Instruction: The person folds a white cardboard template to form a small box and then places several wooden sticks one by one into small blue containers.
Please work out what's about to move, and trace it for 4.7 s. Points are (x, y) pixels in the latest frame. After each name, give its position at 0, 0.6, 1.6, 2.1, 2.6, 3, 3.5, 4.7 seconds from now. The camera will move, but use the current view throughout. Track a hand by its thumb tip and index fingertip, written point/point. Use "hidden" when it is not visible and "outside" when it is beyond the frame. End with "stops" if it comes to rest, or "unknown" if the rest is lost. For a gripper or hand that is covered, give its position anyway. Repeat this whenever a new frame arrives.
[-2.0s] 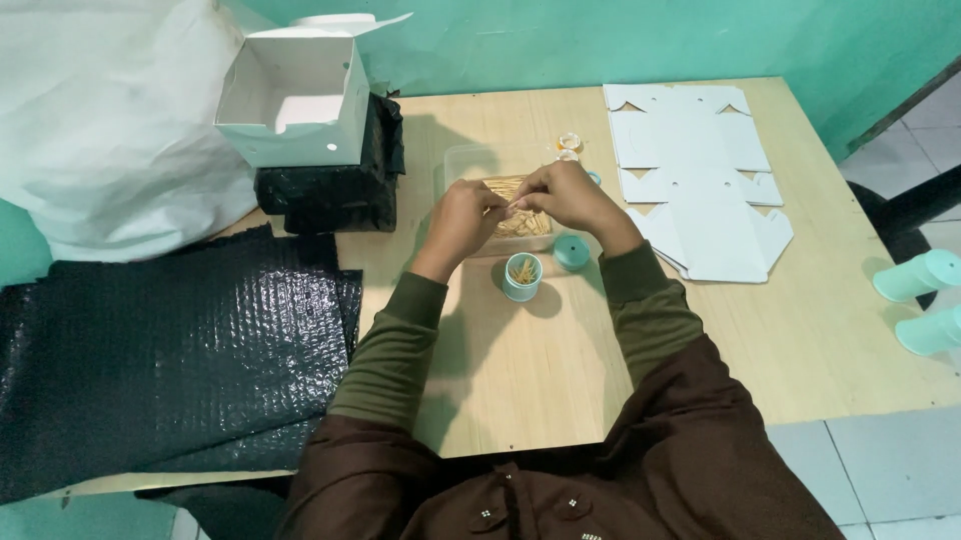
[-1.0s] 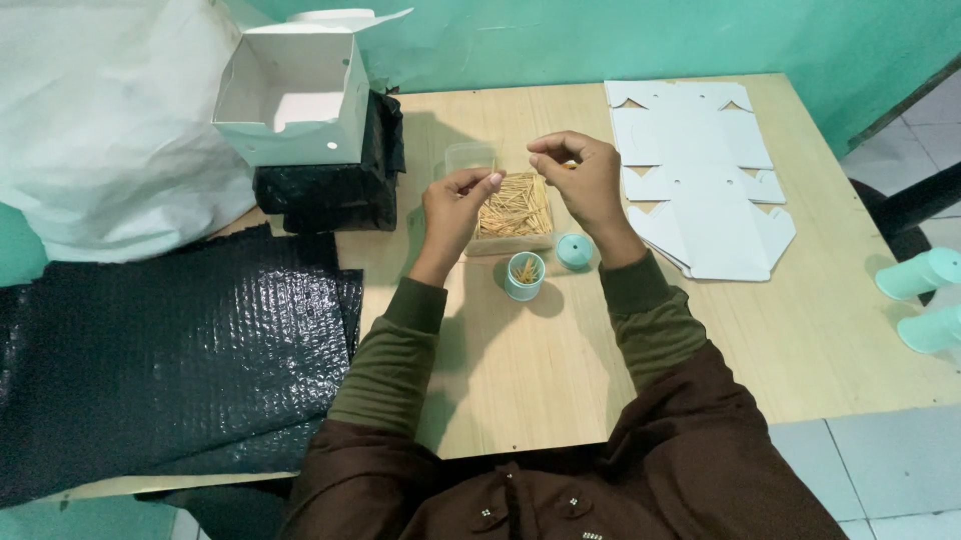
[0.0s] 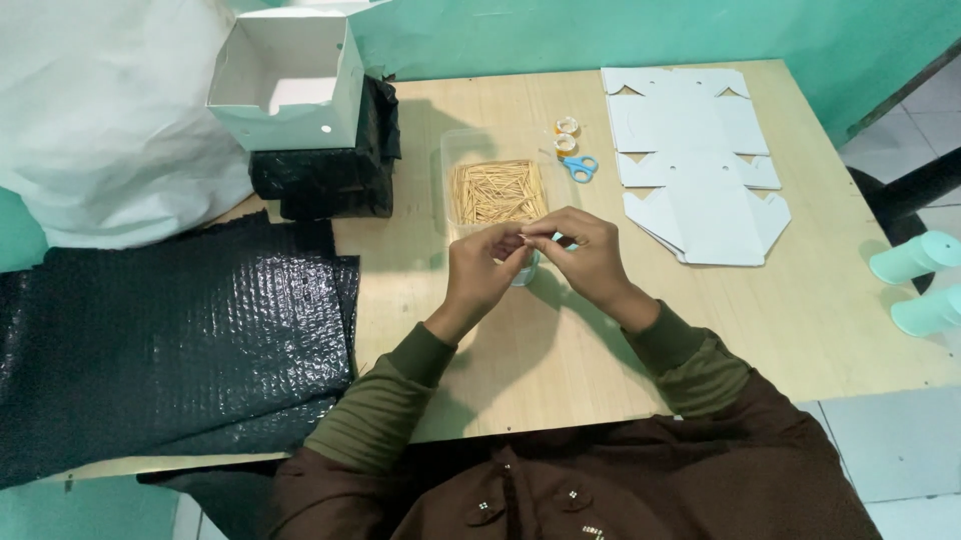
small bunch of wooden toothpicks: hidden hidden (506, 198) (507, 182) (510, 197) (522, 253) hidden hidden
left hand: (529, 250)/(527, 228) (495, 197)/(502, 186) (495, 204)/(504, 200) (505, 193)/(488, 141) (516, 216)/(505, 140) (500, 243)/(515, 180) (497, 209)/(507, 198) (510, 205)/(509, 199)
right hand: (526, 238)/(524, 228) (515, 199)/(514, 194) (515, 194)/(513, 193) (503, 171)/(507, 160) (510, 192)/(510, 176) (527, 250)/(526, 245) (524, 199)/(525, 197) (524, 196)/(517, 182)

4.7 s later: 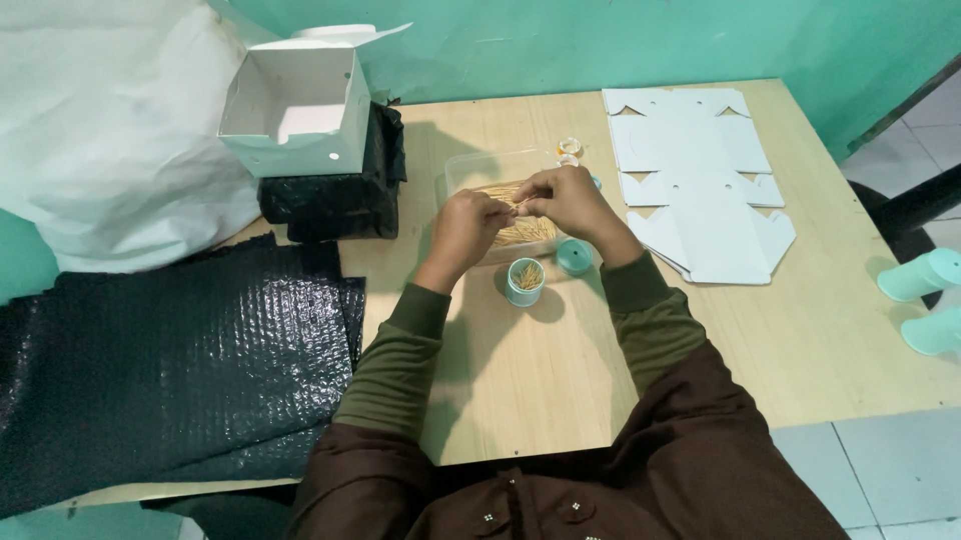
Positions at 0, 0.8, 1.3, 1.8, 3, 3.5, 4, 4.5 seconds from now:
small bunch of wooden toothpicks: (514, 207) (514, 192) (531, 247) (527, 269) hidden hidden hidden hidden
left hand: (508, 221)/(508, 215) (515, 206)/(509, 193) (536, 257)/(530, 240) (493, 230)/(501, 219) (505, 219)/(499, 215) (500, 212)/(502, 201) (496, 196)/(485, 164) (515, 212)/(493, 144)
right hand: (522, 211)/(515, 198) (512, 182)/(507, 166) (530, 242)/(526, 230) (524, 262)/(525, 248) (524, 222)/(529, 211) (523, 199)/(518, 187) (525, 205)/(520, 193) (507, 187)/(507, 174)

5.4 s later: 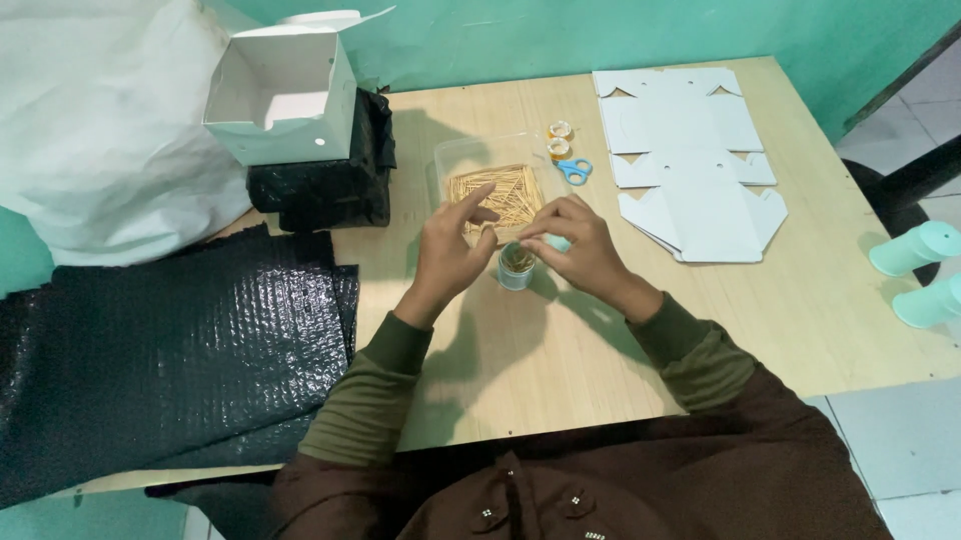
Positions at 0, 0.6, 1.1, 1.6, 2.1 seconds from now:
small bunch of wooden toothpicks: hidden hidden hidden (506, 207) (511, 181)
left hand: (488, 233)/(495, 183) (504, 222)/(493, 214) (496, 209)/(491, 205) (496, 217)/(502, 217) (505, 191)/(506, 184)
right hand: (521, 242)/(520, 236) (517, 212)/(520, 206) (514, 217)/(520, 207) (522, 221)/(523, 211) (519, 186)/(513, 171)

